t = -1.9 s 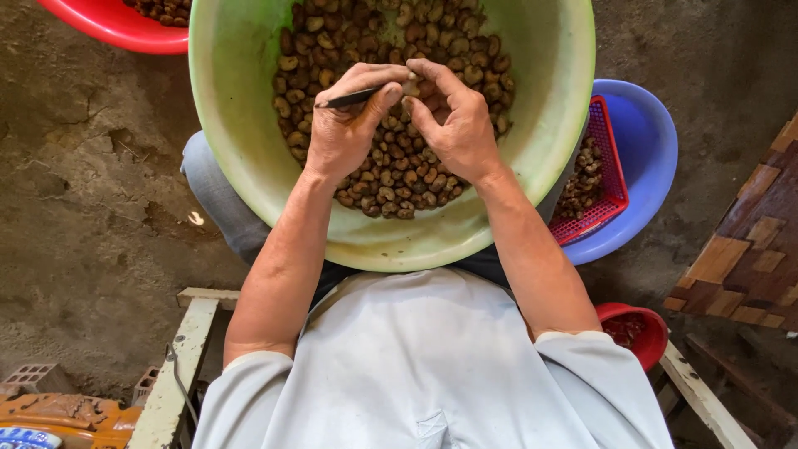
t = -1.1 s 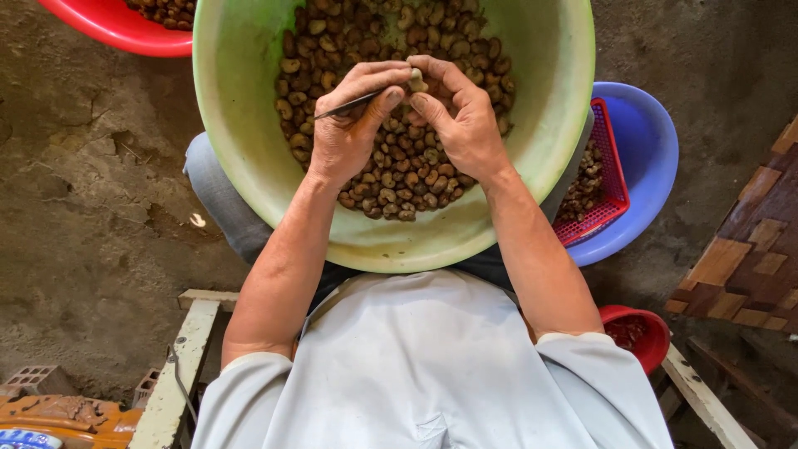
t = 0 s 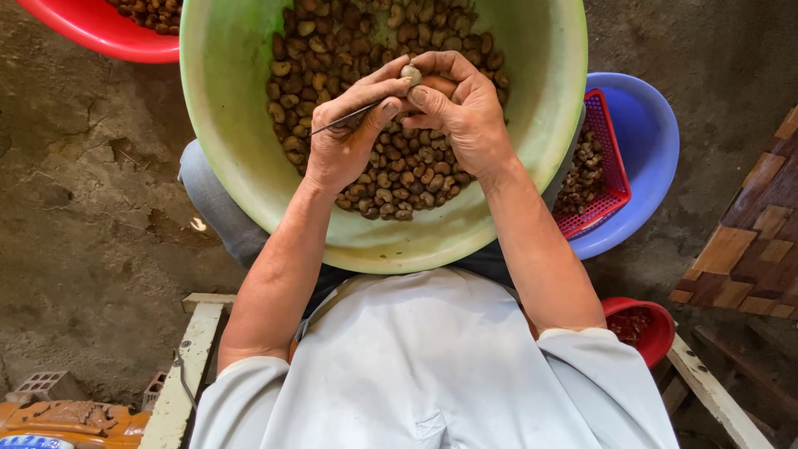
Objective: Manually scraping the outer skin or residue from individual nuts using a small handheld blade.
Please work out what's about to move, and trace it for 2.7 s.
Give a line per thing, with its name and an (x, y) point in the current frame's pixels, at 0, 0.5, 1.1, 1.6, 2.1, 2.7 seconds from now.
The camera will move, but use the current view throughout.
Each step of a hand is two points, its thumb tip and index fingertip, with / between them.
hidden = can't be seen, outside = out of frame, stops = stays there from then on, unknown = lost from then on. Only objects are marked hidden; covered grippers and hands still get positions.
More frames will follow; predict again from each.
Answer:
small black-handled knife: (350, 116) (357, 117) (383, 127) (391, 131) (403, 137) (398, 127)
cashew nut: (410, 76) (413, 80) (642, 141) hidden hidden hidden
left hand: (394, 105)/(407, 81) (393, 106)/(405, 84) (415, 117)/(425, 95) (418, 118)/(425, 97) (431, 125)/(438, 113) (429, 121)/(430, 101)
right hand: (414, 92)/(415, 66) (412, 96)/(417, 69) (637, 146)/(645, 135) (529, 139)/(515, 132) (453, 124)/(453, 120) (410, 93)/(408, 73)

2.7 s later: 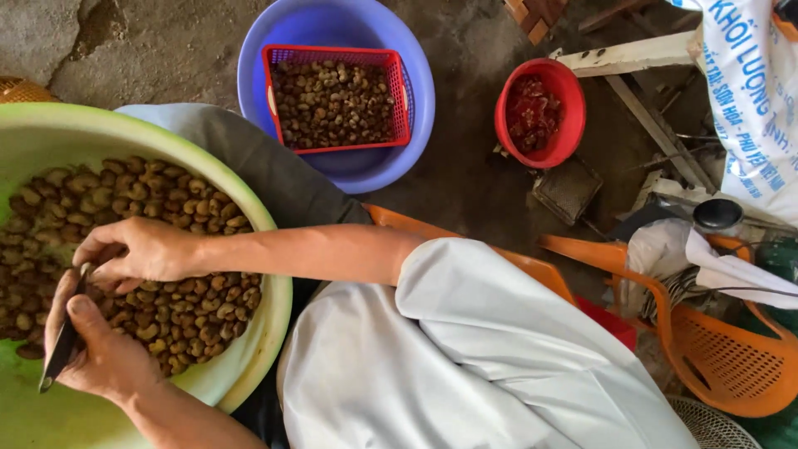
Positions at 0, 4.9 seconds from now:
small black-handled knife: (65, 334) (51, 344)

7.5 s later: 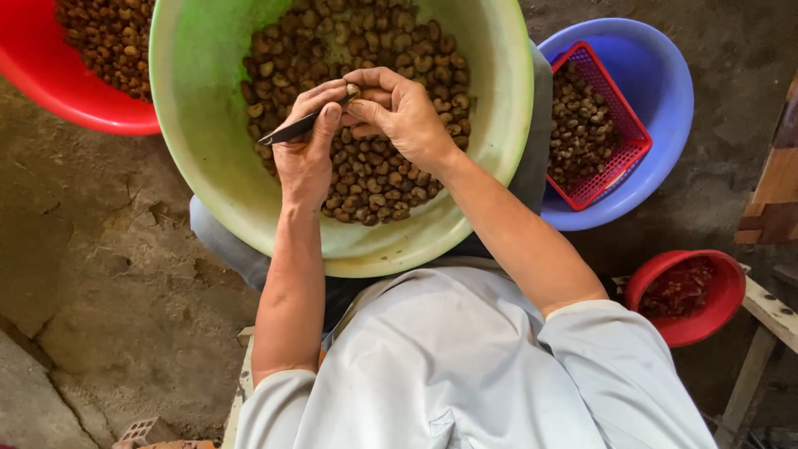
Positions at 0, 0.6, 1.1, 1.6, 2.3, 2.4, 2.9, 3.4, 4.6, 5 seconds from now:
small black-handled knife: (297, 127) (293, 125) (300, 126) (311, 127) (320, 134) (316, 132) (296, 126) (318, 125) (370, 150) (359, 150)
cashew nut: (352, 91) (350, 98) (350, 104) (360, 101) (372, 106) (372, 107) hidden hidden hidden hidden
left hand: (333, 106)/(342, 92) (324, 106)/(333, 93) (331, 114)/(340, 95) (343, 109)/(351, 97) (349, 113)/(361, 99) (349, 113)/(361, 100) (328, 106)/(337, 91) (349, 111)/(353, 96) (405, 145)/(398, 121) (396, 143)/(390, 119)
right hand: (348, 106)/(344, 81) (351, 110)/(350, 86) (351, 114)/(353, 95) (368, 109)/(357, 85) (370, 113)/(369, 94) (369, 115)/(370, 94) (555, 84)/(577, 70) (552, 98)/(540, 86) (379, 128)/(392, 113) (380, 131)/(387, 113)

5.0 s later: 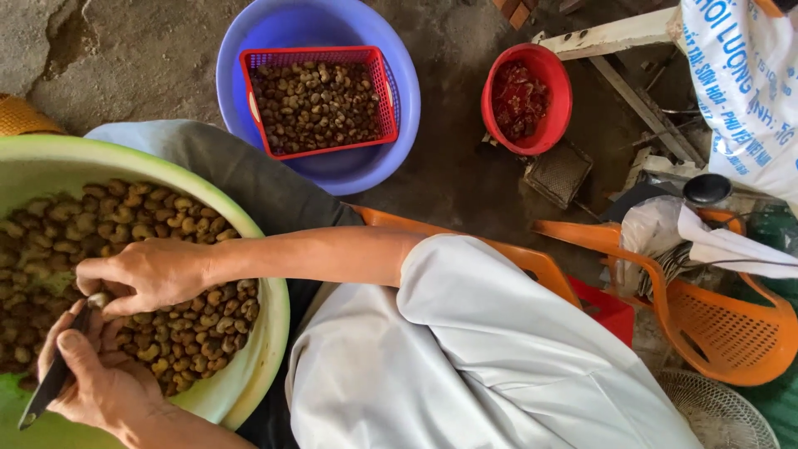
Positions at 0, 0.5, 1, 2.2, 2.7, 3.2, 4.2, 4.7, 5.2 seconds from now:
small black-handled knife: (55, 372) (24, 389) (18, 388) (39, 369) (29, 378) (45, 376) (45, 377) (8, 407) outside
cashew nut: hidden hidden hidden hidden hidden hidden hidden (12, 344) outside
left hand: (73, 334)/(69, 313) (40, 336)/(48, 324) (38, 338)/(42, 323) (59, 328)/(54, 316) (51, 333)/(49, 319) (51, 338)/(53, 326) (32, 351)/(23, 342) outside outside
right hand: (105, 312)/(93, 295) (166, 174)/(148, 143) (363, 66)/(396, 80) (411, 127)/(418, 105) (289, 167)/(263, 132) (88, 222)/(50, 224) (112, 277)/(88, 272) (36, 332)/(27, 328) (1, 349)/(11, 332)

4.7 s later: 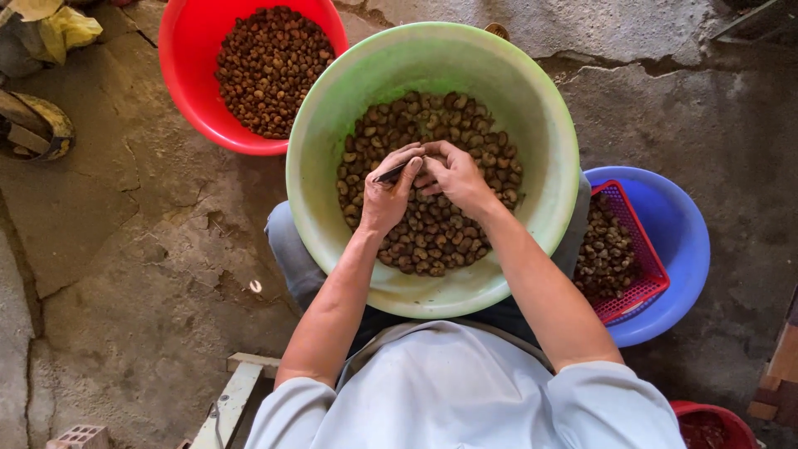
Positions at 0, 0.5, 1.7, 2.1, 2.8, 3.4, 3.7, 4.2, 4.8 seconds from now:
small black-handled knife: (393, 172) (384, 169) (378, 166) (374, 165) (376, 166) (396, 172) (380, 166) (361, 166) (371, 163)
left hand: (418, 158)/(422, 148) (408, 152)/(414, 141) (410, 153)/(416, 143) (404, 150)/(412, 139) (407, 151)/(416, 139) (420, 161)/(425, 152) (405, 154)/(405, 140) (377, 147)/(380, 133) (392, 147)/(397, 134)
right hand: (424, 160)/(419, 151) (423, 152)/(426, 149) (417, 160)/(424, 156) (428, 151)/(420, 158) (434, 151)/(426, 152) (638, 228)/(643, 232) (625, 195)/(632, 183) (411, 152)/(403, 134) (414, 142)/(417, 147)

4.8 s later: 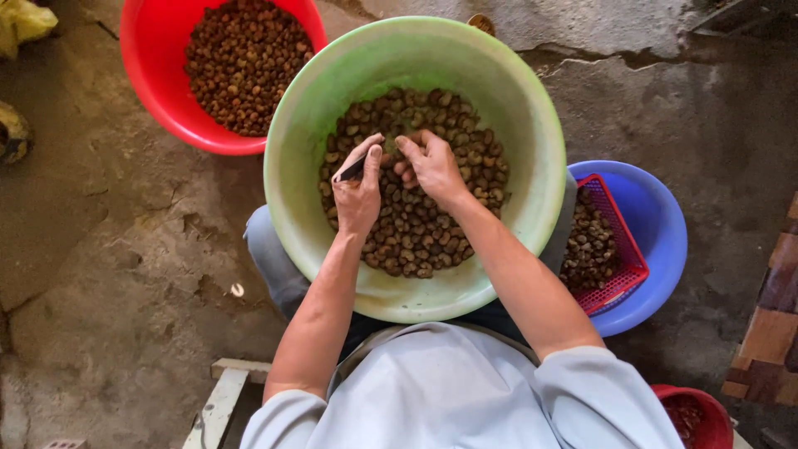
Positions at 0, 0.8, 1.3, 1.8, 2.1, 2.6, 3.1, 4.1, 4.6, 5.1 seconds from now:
small black-handled knife: (355, 167) (359, 168) (351, 164) (357, 167) (364, 169) (379, 175) stops
cashew nut: (399, 142) (401, 148) (402, 148) (406, 153) (413, 156) (420, 161) hidden hidden hidden hidden
left hand: (377, 150)/(381, 136) (385, 154)/(395, 142) (379, 150)/(391, 137) (386, 152)/(397, 141) (401, 160)/(410, 151) (410, 167)/(418, 159) (402, 163)/(409, 159) (402, 167)/(404, 154) (392, 162)/(395, 147) (402, 161)/(412, 151)
right hand: (398, 142)/(401, 146) (405, 149)/(405, 142) (409, 149)/(407, 147) (404, 161)/(413, 151) (409, 169)/(418, 148) (419, 176)/(423, 155) (442, 177)/(448, 160) (484, 190)/(482, 180) (424, 199)/(415, 193) (418, 163)/(419, 153)

